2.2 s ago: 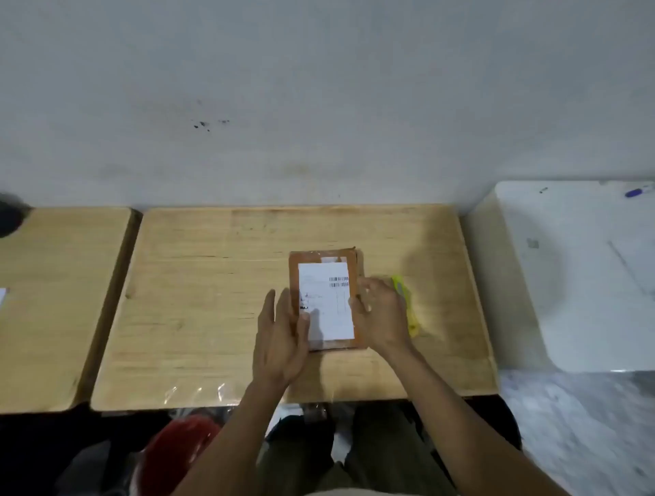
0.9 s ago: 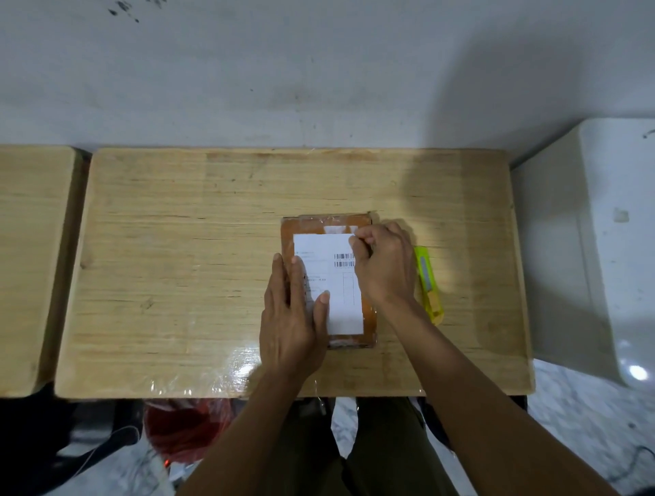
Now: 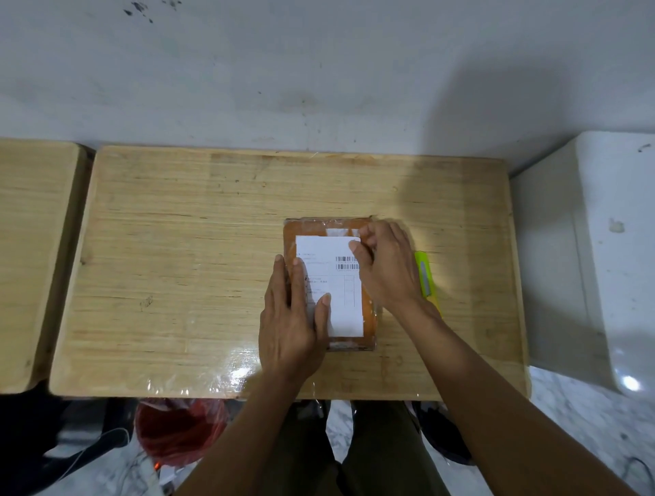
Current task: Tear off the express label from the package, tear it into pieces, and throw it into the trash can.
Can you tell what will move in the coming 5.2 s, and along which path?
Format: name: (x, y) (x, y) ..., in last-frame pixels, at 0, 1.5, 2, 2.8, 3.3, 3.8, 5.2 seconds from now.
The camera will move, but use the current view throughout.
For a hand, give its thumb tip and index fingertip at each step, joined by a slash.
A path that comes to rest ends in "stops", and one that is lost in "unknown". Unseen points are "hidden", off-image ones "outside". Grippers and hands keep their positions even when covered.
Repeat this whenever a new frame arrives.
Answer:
brown cardboard package: (330, 283) (328, 288) (329, 292) (327, 293) (323, 296) (334, 306) outside
white shipping label: (330, 285) (330, 286) (331, 289) (331, 290) (332, 296) (334, 304) (369, 307)
left hand: (325, 298)/(293, 258) (324, 298)/(295, 259) (327, 299)/(297, 260) (327, 300)/(296, 261) (326, 300)/(295, 261) (327, 299)/(294, 260) (363, 300)/(345, 234)
right hand: (356, 242)/(361, 238) (352, 260)/(361, 273) (348, 267)/(355, 277) (346, 269)/(351, 251) (344, 269)/(345, 275) (335, 279)/(342, 290) (393, 268)/(385, 279)

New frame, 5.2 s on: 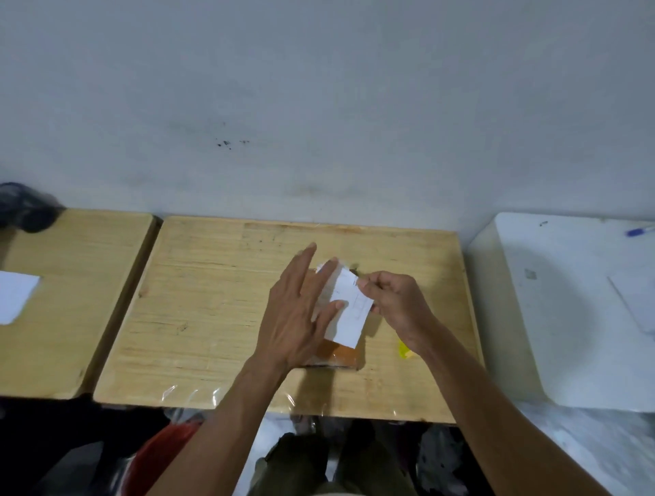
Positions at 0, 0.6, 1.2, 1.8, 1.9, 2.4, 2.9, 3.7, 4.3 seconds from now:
white shipping label: (345, 305) (379, 303) (382, 276) (379, 239) (373, 257) (381, 256) (373, 224) (369, 241) (365, 257)
left hand: (341, 299)/(330, 259) (356, 268)/(354, 258) (369, 234)/(370, 240) (367, 215)/(375, 215) (359, 213)/(367, 213) (368, 204)/(374, 214) (326, 201)/(324, 223) (345, 218)/(349, 228) (351, 236)/(354, 234)
right hand: (359, 280)/(356, 291) (383, 255)/(382, 265) (389, 235)/(387, 245) (383, 206)/(374, 218) (384, 203)/(375, 213) (392, 220)/(378, 227) (416, 219)/(412, 220) (390, 210)/(392, 212) (373, 230)/(368, 208)

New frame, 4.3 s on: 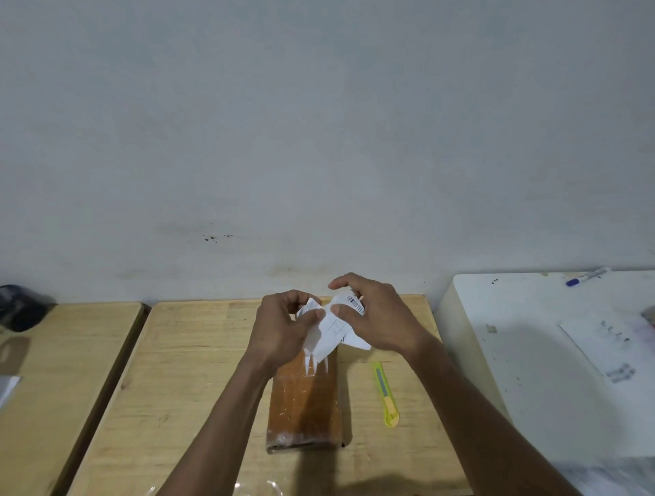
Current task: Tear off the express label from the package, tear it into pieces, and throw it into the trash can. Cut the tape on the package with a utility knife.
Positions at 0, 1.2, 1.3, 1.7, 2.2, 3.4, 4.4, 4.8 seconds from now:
white shipping label: (332, 327) (374, 339) (383, 349) (411, 388) outside outside hidden hidden
torn white label piece: hidden hidden hidden (514, 412) outside outside hidden hidden
left hand: (319, 310)/(321, 308) (343, 321)/(346, 329) (349, 330)/(353, 339) (396, 362)/(401, 369) outside outside outside outside
right hand: (335, 304)/(330, 285) (427, 316)/(422, 316) (442, 326)/(438, 322) (557, 407)/(567, 402) outside outside outside outside

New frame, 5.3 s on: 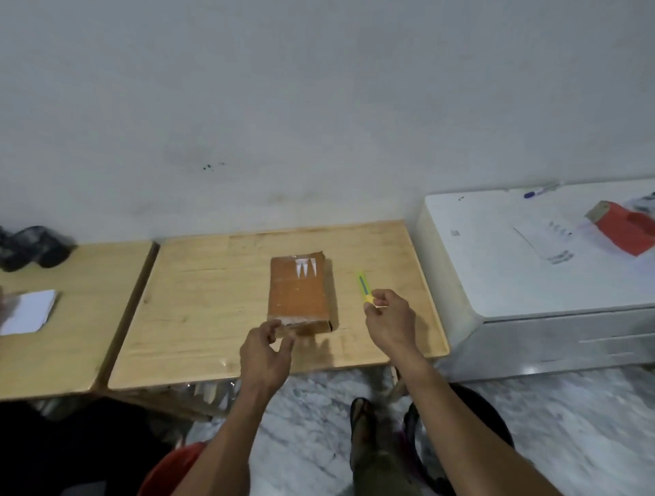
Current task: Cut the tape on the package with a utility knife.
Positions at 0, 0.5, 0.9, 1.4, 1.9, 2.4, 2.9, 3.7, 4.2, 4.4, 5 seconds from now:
yellow-green utility knife: (365, 289) (366, 289) (364, 289) (345, 266) (330, 253) (328, 250) (315, 250) (295, 254) (296, 254) (299, 254) (320, 252)
left hand: (291, 332)/(279, 323) (315, 286)/(285, 276) (315, 287)/(287, 273) (311, 286)/(282, 276) (324, 288)/(285, 278) (326, 291)/(286, 282) (323, 288)/(286, 282) stops
right hand: (368, 304)/(371, 296) (368, 292)/(373, 285) (365, 291)/(368, 285) (338, 263)/(339, 255) (327, 251)/(321, 246) (331, 248)/(324, 249) (319, 246)/(311, 239) (301, 248)/(288, 243) (305, 251)/(291, 244) (308, 254)/(295, 244) (328, 249)/(312, 242)

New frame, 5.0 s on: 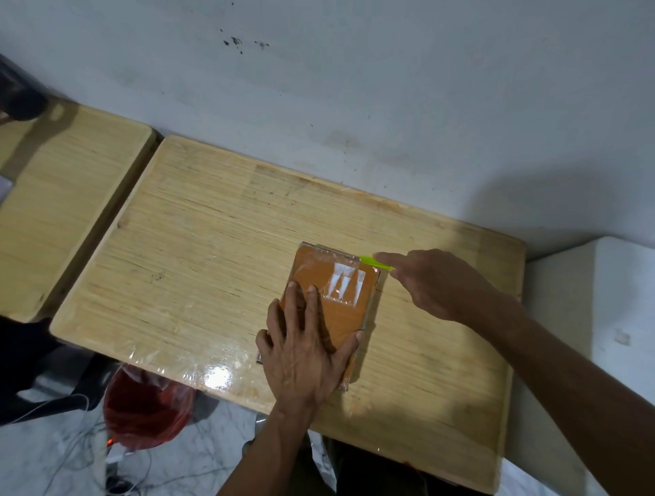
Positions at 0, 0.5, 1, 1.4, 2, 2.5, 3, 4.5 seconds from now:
brown cardboard package: (325, 310) (325, 312) (327, 313) (326, 313) (327, 314) (319, 314) (314, 325) (326, 316)
yellow-green utility knife: (377, 264) (399, 270) (410, 266) (389, 261) (395, 338) (346, 369) (378, 325) (400, 323)
left hand: (360, 333)/(308, 290) (360, 333)/(311, 288) (360, 335)/(311, 288) (359, 335)/(309, 289) (339, 318)/(313, 270) (344, 293)/(352, 251) (314, 323)/(307, 265) (351, 324)/(333, 271)
right hand: (392, 274)/(372, 250) (413, 277)/(393, 253) (418, 271)/(399, 250) (397, 268)/(382, 246) (387, 339)/(381, 337) (333, 369)/(337, 366) (373, 337)/(372, 333) (394, 341)/(411, 311)

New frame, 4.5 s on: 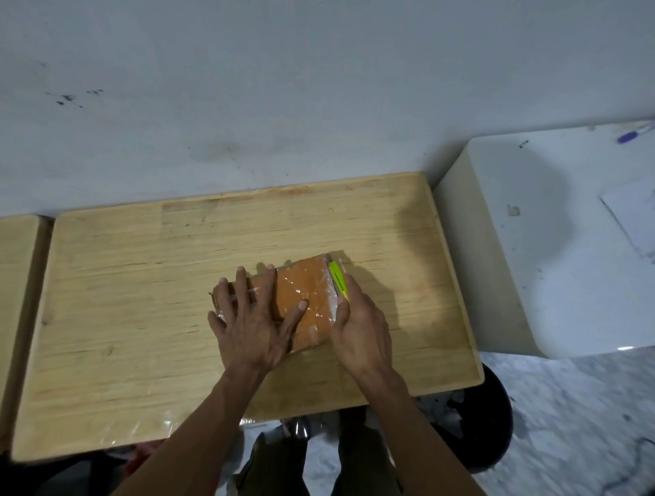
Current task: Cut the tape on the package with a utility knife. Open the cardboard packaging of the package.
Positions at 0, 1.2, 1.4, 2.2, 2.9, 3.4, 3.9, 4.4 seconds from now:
brown cardboard package: (278, 307) (278, 309) (278, 310) (286, 313) (288, 317) (289, 316) (276, 311) (269, 318)
yellow-green utility knife: (339, 280) (335, 285) (340, 303) (360, 356) (391, 304) (389, 287) (385, 298) (385, 298)
left hand: (302, 303)/(268, 265) (303, 303)/(268, 265) (303, 303)/(267, 265) (305, 306)/(268, 267) (300, 316)/(266, 270) (298, 321)/(267, 272) (278, 318)/(264, 266) (228, 331)/(206, 289)
right hand: (341, 297)/(345, 267) (332, 316)/(346, 277) (340, 331)/(348, 293) (360, 378)/(366, 340) (392, 315)/(381, 305) (392, 304)/(390, 304) (359, 305)/(357, 299) (333, 318)/(332, 306)

